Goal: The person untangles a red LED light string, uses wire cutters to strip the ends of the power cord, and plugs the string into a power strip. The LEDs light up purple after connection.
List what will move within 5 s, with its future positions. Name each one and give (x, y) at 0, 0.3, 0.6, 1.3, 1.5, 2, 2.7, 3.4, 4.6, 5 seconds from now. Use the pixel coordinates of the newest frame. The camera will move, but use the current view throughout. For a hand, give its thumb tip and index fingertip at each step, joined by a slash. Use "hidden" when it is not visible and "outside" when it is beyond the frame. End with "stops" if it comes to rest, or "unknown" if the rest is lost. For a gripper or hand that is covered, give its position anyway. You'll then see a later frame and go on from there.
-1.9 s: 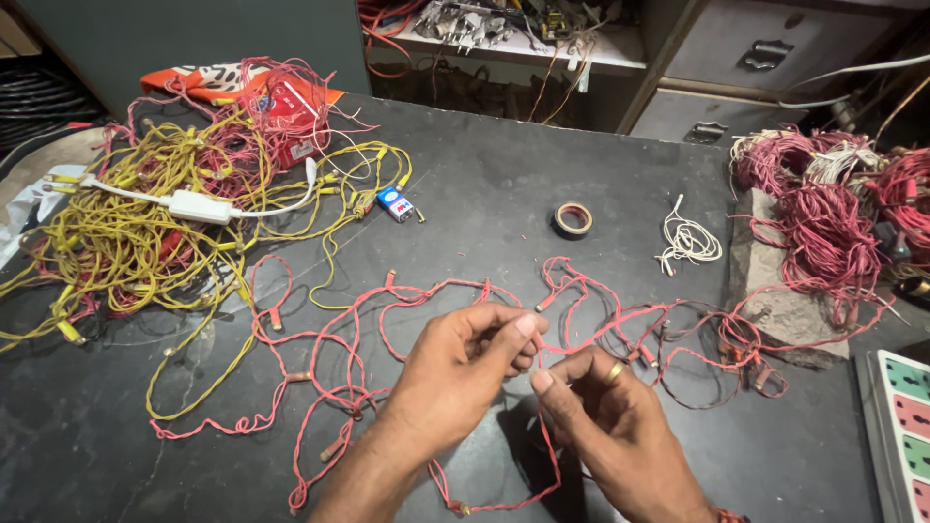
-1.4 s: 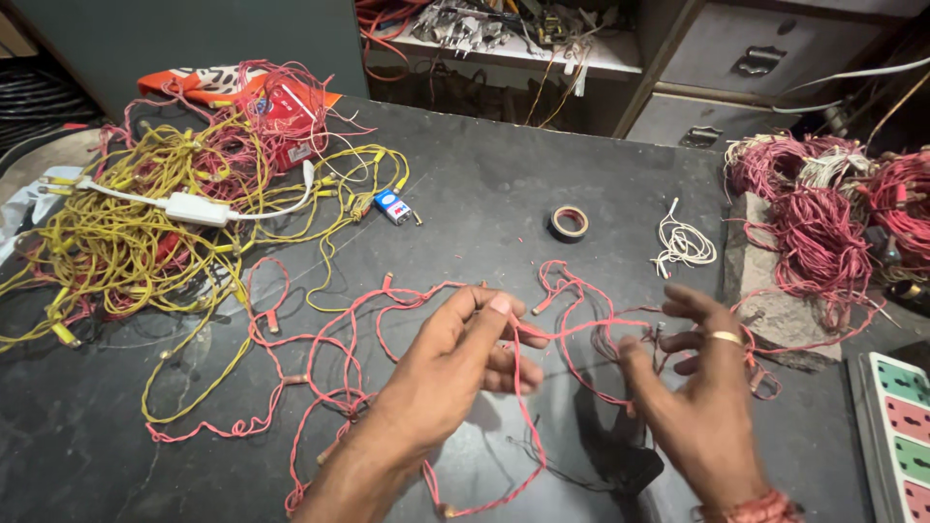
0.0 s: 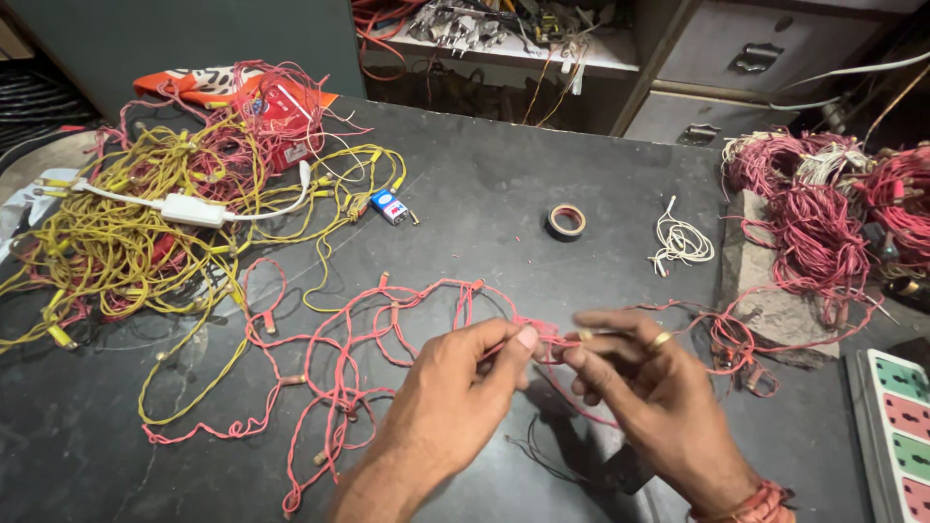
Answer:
red LED light string: (400, 356) (395, 359) (392, 359) (393, 360) (394, 361) (396, 360) (373, 358) (422, 353) (377, 363) (380, 362)
left hand: (532, 341)/(532, 356) (554, 344)/(547, 325) (539, 328)/(543, 338) (531, 318)/(543, 325) (541, 327)/(553, 336) (534, 320)/(551, 328) (457, 277)/(472, 292) (362, 253)/(375, 263) (542, 339)/(527, 329) (545, 329)/(560, 341)
right hand: (579, 365)/(580, 330) (574, 365)/(570, 352) (560, 373)/(554, 359) (540, 396)/(532, 392) (549, 385)/(539, 376) (542, 391)/(531, 366) (573, 365)/(588, 357) (604, 381)/(590, 345) (570, 408)/(560, 400) (560, 386)/(552, 391)

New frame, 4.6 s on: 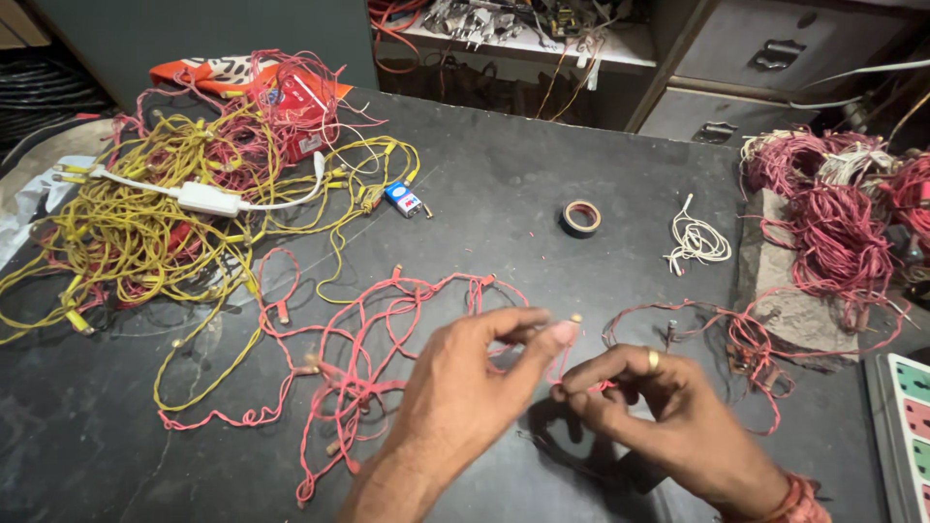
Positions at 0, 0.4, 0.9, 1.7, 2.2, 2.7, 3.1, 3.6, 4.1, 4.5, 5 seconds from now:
red LED light string: (389, 356) (392, 355) (394, 355) (395, 353) (469, 332) (446, 354) (385, 355) (388, 358) (390, 359) (372, 355) (362, 358)
left hand: (557, 335)/(540, 325) (560, 326)/(574, 338) (568, 328)/(583, 362) (571, 334)/(579, 320) (455, 265)/(463, 228) (397, 287)/(389, 242) (555, 359)/(534, 303) (576, 376)/(576, 356) (600, 425)/(580, 404) (542, 302)/(515, 306) (504, 291)/(478, 301)
right hand: (582, 405)/(572, 398) (572, 383)/(564, 388) (576, 379)/(566, 369) (576, 375)/(574, 381) (591, 401)/(608, 389) (670, 345)/(652, 347) (630, 385)/(621, 373) (693, 325)/(682, 308) (642, 347)/(663, 334) outside/(923, 319) (758, 314)/(755, 299)

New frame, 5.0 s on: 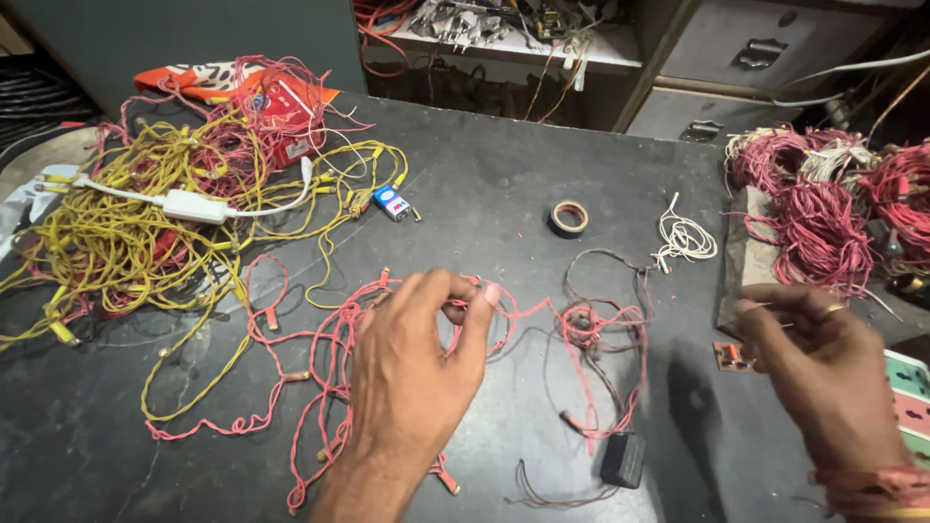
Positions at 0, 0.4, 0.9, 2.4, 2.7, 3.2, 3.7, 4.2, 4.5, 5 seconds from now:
red LED light string: (352, 363) (356, 365) (441, 350) (442, 348) (464, 328) (424, 353) (425, 352) (442, 360) (444, 360) (371, 367)
small black adapter box with thin wires: (623, 459) (623, 459) (623, 459) (623, 459) (599, 388) (607, 350) stops
left hand: (493, 293)/(466, 304) (506, 295)/(480, 299) (409, 241)/(400, 260) (432, 247)/(434, 275) (456, 257)/(444, 274) (365, 240)/(364, 281) (379, 242)/(377, 281) (429, 349)/(406, 339) (423, 366)/(416, 346) (536, 356)/(523, 342)
right hand: (744, 310)/(741, 295) (597, 411)/(599, 392) (883, 263)/(871, 295) (610, 353)/(614, 331) (820, 271)/(836, 276) (770, 341)/(802, 315) (646, 346)/(643, 309) (576, 377)/(584, 374) (558, 377)/(558, 343) (573, 378)/(561, 364)

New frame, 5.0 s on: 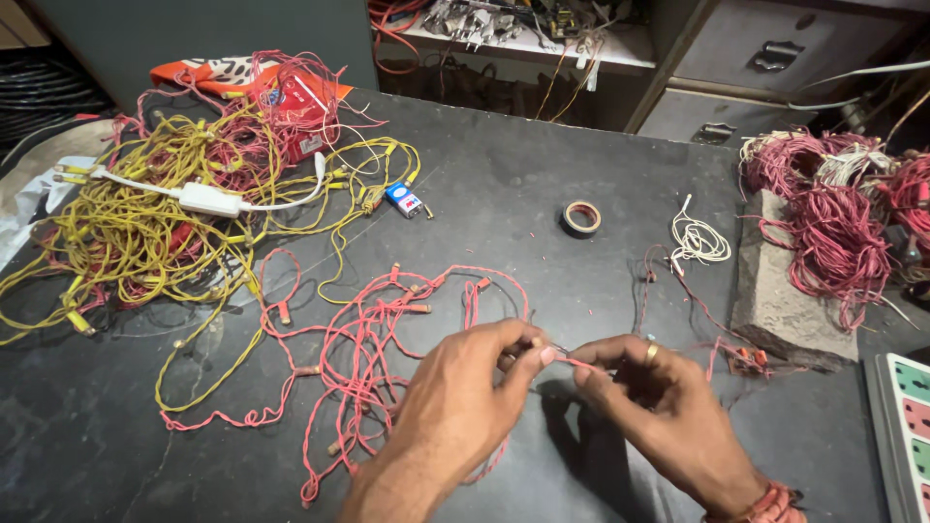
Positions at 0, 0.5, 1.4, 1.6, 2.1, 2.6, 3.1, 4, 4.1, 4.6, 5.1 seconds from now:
red LED light string: (381, 363) (380, 364) (381, 365) (377, 362) (372, 332) (444, 362) (369, 366) stops
left hand: (548, 356)/(534, 342) (553, 344)/(541, 318) (561, 385)/(550, 332) (537, 389)/(549, 350) (454, 387)/(444, 369) (432, 343)/(422, 302) (542, 341)/(532, 288) (579, 351)/(581, 336) (577, 348)/(577, 329) (573, 345)/(561, 330) (522, 311)/(522, 301)
right hand: (583, 379)/(571, 365) (573, 397)/(573, 396) (602, 353)/(579, 365) (628, 357)/(595, 372) (622, 427)/(639, 396) (647, 432)/(664, 417) (638, 428)/(645, 419) (603, 402)/(595, 393) (603, 403)/(599, 400) (574, 411)/(564, 397) (632, 431)/(625, 403)

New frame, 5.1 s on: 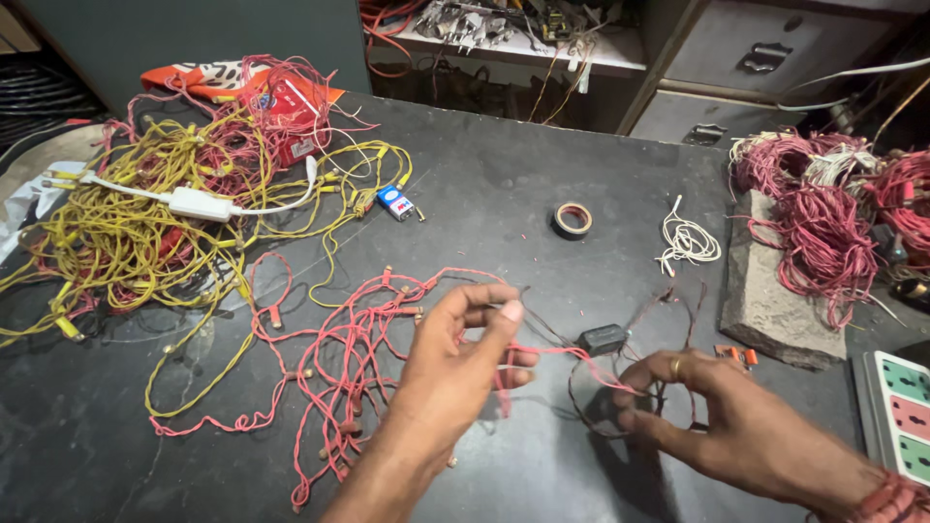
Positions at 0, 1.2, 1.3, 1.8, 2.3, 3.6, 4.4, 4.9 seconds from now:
red LED light string: (366, 370) (360, 367) (350, 355) (425, 362) (437, 363) (369, 367) stops
left hand: (514, 313)/(514, 303) (560, 367)/(503, 387) (518, 350)/(469, 373) (411, 276)/(390, 297) (436, 357)/(415, 353) (496, 345)/(495, 332) (504, 332)/(504, 325) (515, 339)/(523, 331)
right hand: (625, 431)/(618, 404) (760, 294)/(754, 280) (780, 289)/(778, 278) (704, 364)/(703, 361) (579, 378)/(578, 350) (523, 402)/(514, 356) (522, 384)/(541, 353) (525, 375)/(517, 385)

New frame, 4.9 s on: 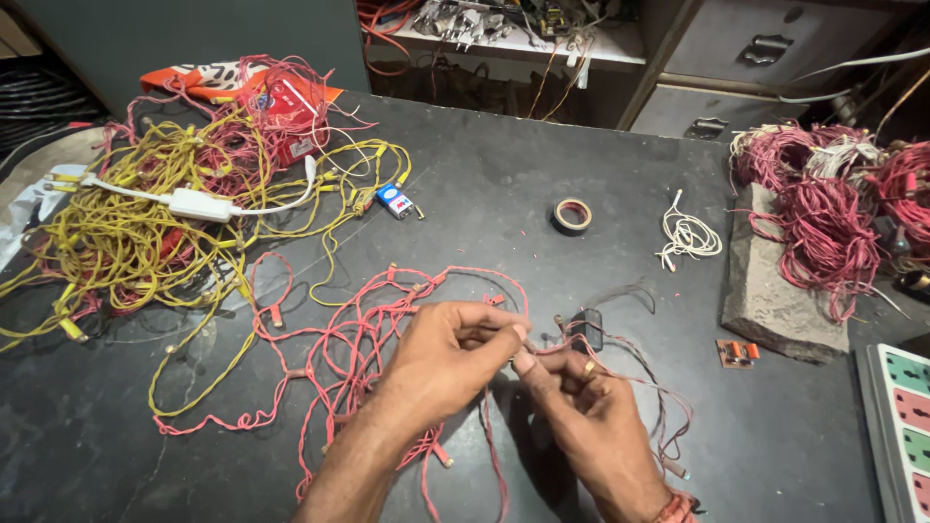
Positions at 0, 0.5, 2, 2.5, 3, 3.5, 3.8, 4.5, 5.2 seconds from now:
small black adapter box with thin wires: (587, 328) (586, 328) (580, 325) (580, 326) (578, 324) (579, 324) (586, 333) (625, 361) (618, 360)
left hand: (515, 335)/(523, 328) (485, 306)/(486, 309) (565, 335)/(580, 340) (546, 313)/(562, 336) (558, 317)/(573, 340) (546, 319)/(562, 343) (471, 268)/(494, 298) (364, 248)/(348, 263) (557, 345)/(549, 346)
right hand: (526, 371)/(518, 381) (582, 372)/(582, 384) (577, 383)/(567, 372) (584, 370)/(576, 367) (567, 374)/(562, 368) (554, 378)/(552, 373) (594, 365)/(600, 346) (635, 360)/(641, 359) (574, 389)/(570, 376)

